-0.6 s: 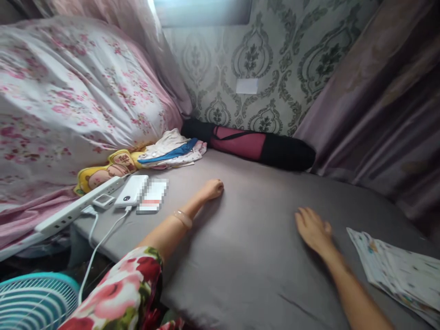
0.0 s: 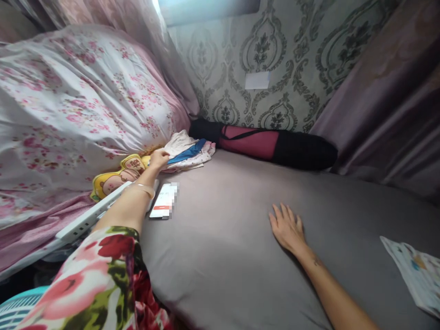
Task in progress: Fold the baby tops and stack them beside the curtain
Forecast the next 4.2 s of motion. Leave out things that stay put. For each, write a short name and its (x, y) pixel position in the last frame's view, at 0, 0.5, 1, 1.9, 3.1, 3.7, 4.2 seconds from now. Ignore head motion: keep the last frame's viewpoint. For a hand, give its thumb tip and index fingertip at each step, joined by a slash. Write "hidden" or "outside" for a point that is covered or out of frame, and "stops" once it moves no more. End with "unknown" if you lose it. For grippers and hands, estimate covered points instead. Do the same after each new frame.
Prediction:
pale pink long-sleeved baby top: (177, 143) (178, 143) (179, 142) hidden (320, 187) (336, 209) (316, 239)
right hand: (272, 216)/(274, 206) (271, 216)/(274, 206) (271, 216)/(274, 206) (271, 216)/(274, 206) (277, 209)/(306, 189) (387, 215)/(366, 207) (353, 228)/(348, 229)

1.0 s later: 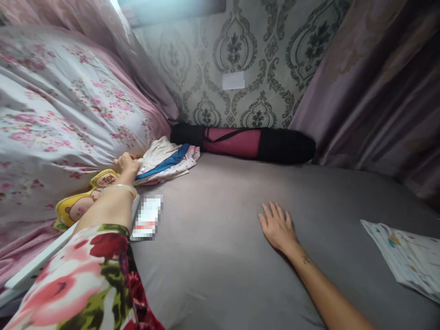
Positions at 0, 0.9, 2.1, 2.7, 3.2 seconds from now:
pale pink long-sleeved baby top: (155, 152) hidden (303, 191) (321, 213) (303, 241)
right hand: (262, 216)/(263, 205) (261, 216)/(263, 205) (263, 213)/(290, 188) (364, 207)/(345, 200) (336, 222)/(332, 222)

